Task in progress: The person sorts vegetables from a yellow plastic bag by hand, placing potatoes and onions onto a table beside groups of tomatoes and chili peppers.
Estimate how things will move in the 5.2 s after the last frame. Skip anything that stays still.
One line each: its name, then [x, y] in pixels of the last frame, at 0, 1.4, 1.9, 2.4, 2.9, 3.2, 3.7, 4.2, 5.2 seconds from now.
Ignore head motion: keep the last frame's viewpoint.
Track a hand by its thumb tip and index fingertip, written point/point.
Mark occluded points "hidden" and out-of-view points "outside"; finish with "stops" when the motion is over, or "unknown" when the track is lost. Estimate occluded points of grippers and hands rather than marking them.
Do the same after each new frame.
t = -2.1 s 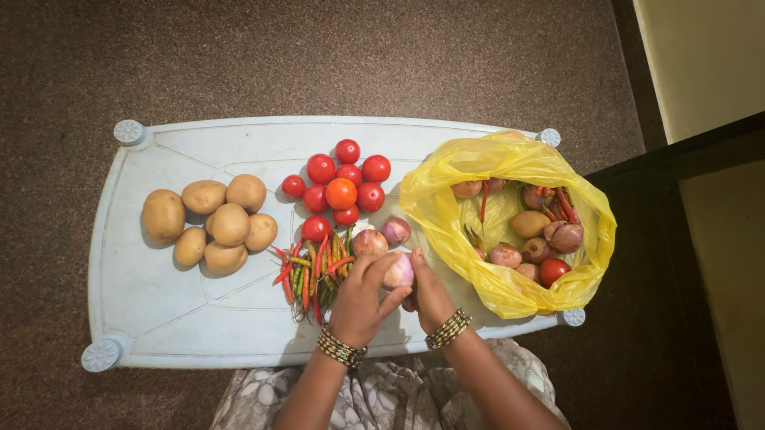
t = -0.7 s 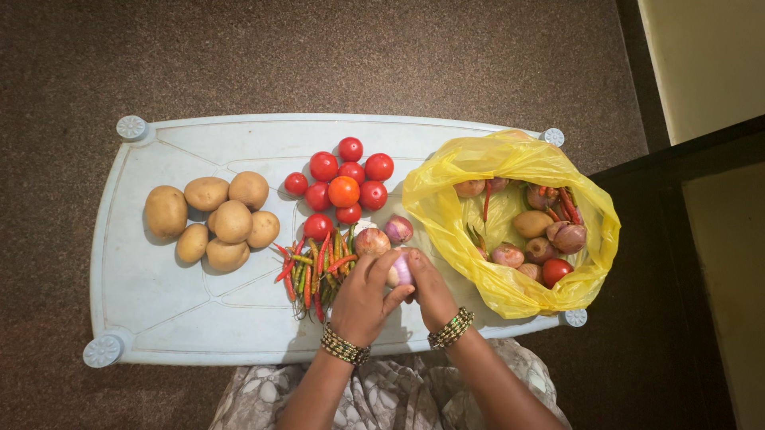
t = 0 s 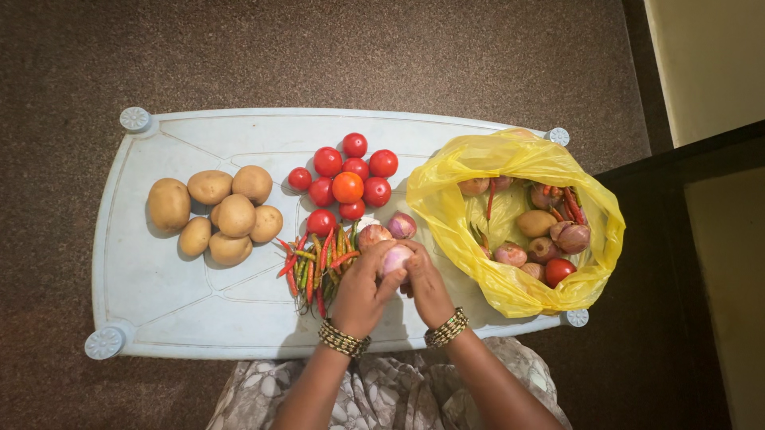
pale purple onion: [396, 260] [404, 266] [391, 265] [399, 260] [398, 261] [392, 265] [409, 269] [399, 260] [401, 262]
left hand: [403, 272]/[391, 243] [415, 282]/[400, 249] [376, 255]/[387, 254] [404, 269]/[392, 243] [395, 262]/[388, 245] [378, 256]/[386, 251] [419, 284]/[406, 249] [385, 259]/[386, 250] [402, 264]/[392, 244]
right hand: [412, 255]/[397, 245] [425, 247]/[401, 265] [387, 284]/[395, 245] [410, 258]/[398, 246] [403, 263]/[401, 248] [385, 282]/[398, 241] [432, 246]/[403, 261] [396, 270]/[405, 240] [412, 259]/[402, 247]

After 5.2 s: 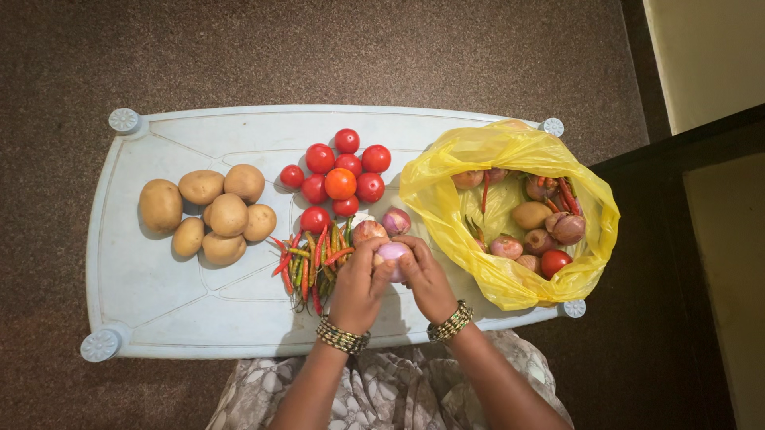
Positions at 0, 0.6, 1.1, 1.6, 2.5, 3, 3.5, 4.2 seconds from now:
pale purple onion: [393, 258] [395, 259] [404, 282] [440, 349] [491, 356] [489, 378] [433, 334] [410, 287]
left hand: [392, 260]/[383, 240] [400, 269]/[388, 239] [403, 285]/[394, 262] [452, 387]/[432, 334] [502, 413]/[484, 350] [502, 421]/[482, 343] [431, 342]/[427, 303] [404, 289]/[400, 270]
right hand: [404, 254]/[394, 243] [407, 253]/[396, 241] [414, 286]/[410, 260] [461, 361]/[440, 319] [534, 381]/[487, 316] [498, 397]/[503, 335] [432, 370]/[449, 311] [413, 296]/[422, 267]

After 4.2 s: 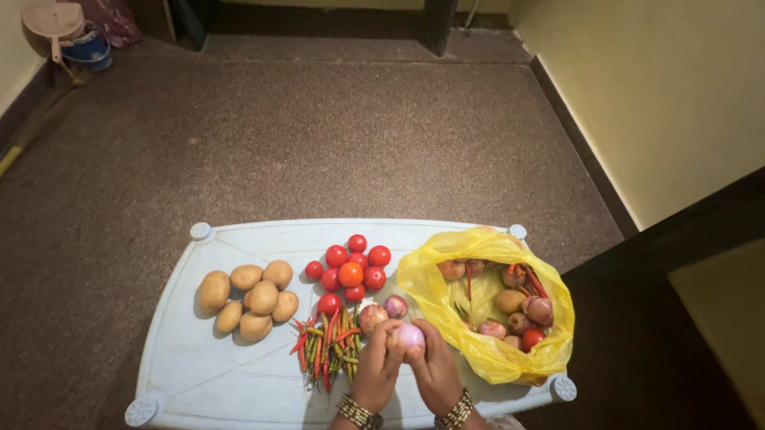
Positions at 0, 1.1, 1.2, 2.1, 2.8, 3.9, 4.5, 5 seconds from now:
pale purple onion: [408, 339] [403, 325] [403, 324] [400, 322] [409, 316] [410, 318] [399, 316] [411, 313]
left hand: [402, 340]/[399, 325] [393, 310]/[399, 306] [393, 311]/[398, 306] [389, 310]/[396, 310] [422, 332]/[406, 298] [424, 335]/[407, 300] [387, 306]/[400, 307] [411, 337]/[407, 297]
right hand: [410, 345]/[417, 321] [396, 339]/[407, 306] [396, 338]/[407, 304] [397, 334]/[407, 303] [430, 307]/[408, 304] [430, 304]/[407, 306] [399, 329]/[406, 297] [413, 319]/[410, 296]

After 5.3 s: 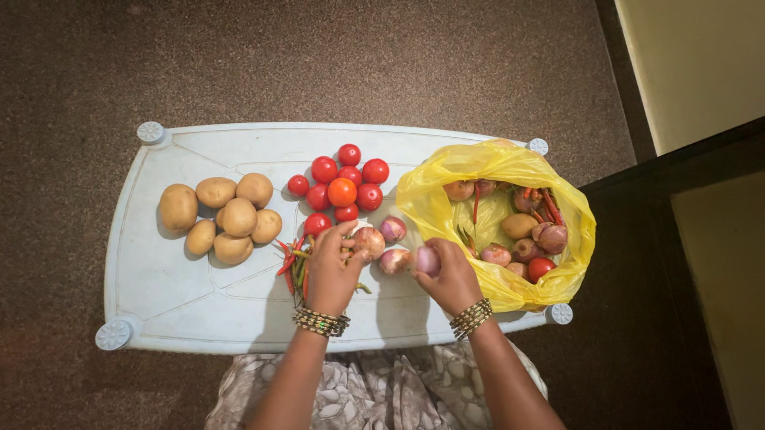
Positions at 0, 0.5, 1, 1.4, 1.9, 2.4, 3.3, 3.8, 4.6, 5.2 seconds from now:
small pinkish onion: [496, 256] [496, 256] [496, 256] [496, 256] [496, 256] [492, 250] [473, 238] [393, 266] [396, 259] [403, 268]
left hand: [364, 254]/[354, 222] [383, 279]/[378, 252] [386, 286]/[385, 258] [390, 285]/[386, 259] [392, 283]/[386, 259] [392, 282]/[386, 258] [392, 271]/[388, 258] [383, 257]/[392, 257] [396, 262]/[391, 253] [416, 282]/[402, 251]
right hand: [417, 273]/[429, 243] [416, 268]/[408, 253] [413, 261]/[410, 246] [429, 258]/[428, 242] [509, 239]/[512, 233] [491, 253]/[504, 244] [467, 246]/[480, 222] [393, 276]/[396, 250] [407, 265]/[400, 251] [422, 258]/[397, 259]

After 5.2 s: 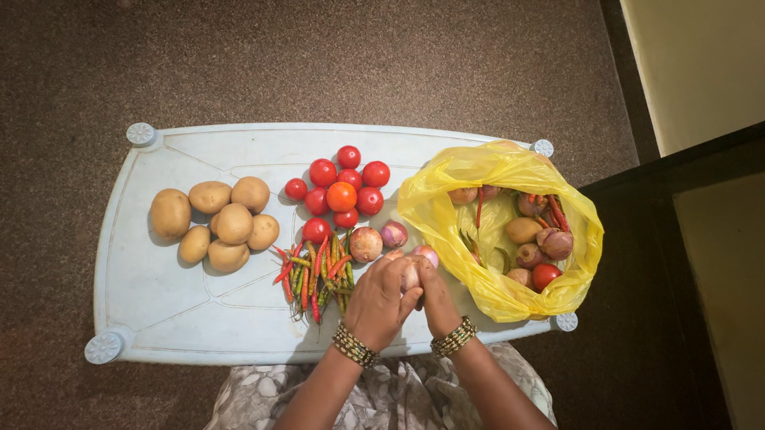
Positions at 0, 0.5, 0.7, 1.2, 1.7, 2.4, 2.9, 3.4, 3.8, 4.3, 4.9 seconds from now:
left hand: [422, 290]/[407, 257] [390, 265]/[392, 257] [389, 265]/[393, 255] [422, 287]/[408, 257] [388, 263]/[392, 256] [420, 284]/[408, 254] [391, 266]/[395, 256] [404, 271]/[401, 257] [412, 275]/[404, 254] [386, 263]/[392, 256] [406, 271]/[397, 252]
right hand: [427, 263]/[401, 262] [394, 286]/[402, 254] [396, 286]/[402, 252] [432, 258]/[404, 269] [396, 287]/[401, 253] [427, 266]/[405, 261] [395, 289]/[405, 253] [414, 273]/[406, 255] [419, 268]/[401, 259] [394, 287]/[404, 249] [416, 270]/[401, 255]

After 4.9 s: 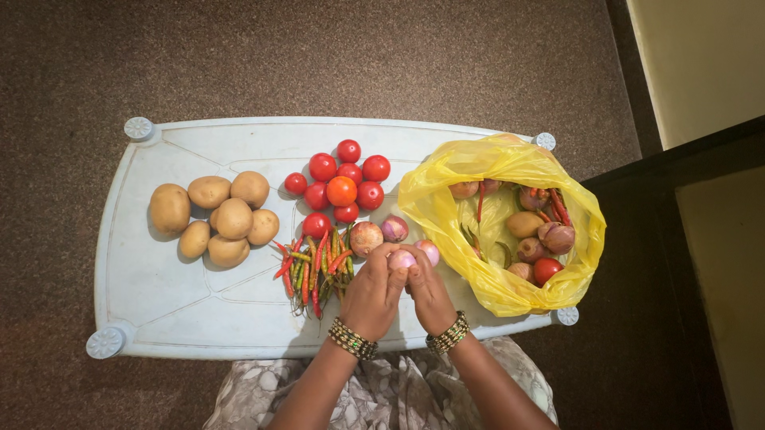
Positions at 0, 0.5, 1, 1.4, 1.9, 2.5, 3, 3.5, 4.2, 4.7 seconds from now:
left hand: [404, 267]/[395, 247] [390, 261]/[387, 247] [410, 270]/[399, 248] [385, 259]/[389, 250] [414, 278]/[403, 249] [381, 258]/[391, 252] [409, 271]/[398, 248] [383, 256]/[390, 251] [399, 262]/[394, 251] [394, 261]/[393, 247]
right hand: [413, 266]/[399, 250] [398, 275]/[400, 243] [416, 262]/[398, 255] [394, 279]/[403, 245] [422, 258]/[399, 252] [391, 281]/[399, 245] [416, 263]/[398, 251] [392, 281]/[399, 245] [410, 265]/[402, 247] [402, 274]/[402, 244]

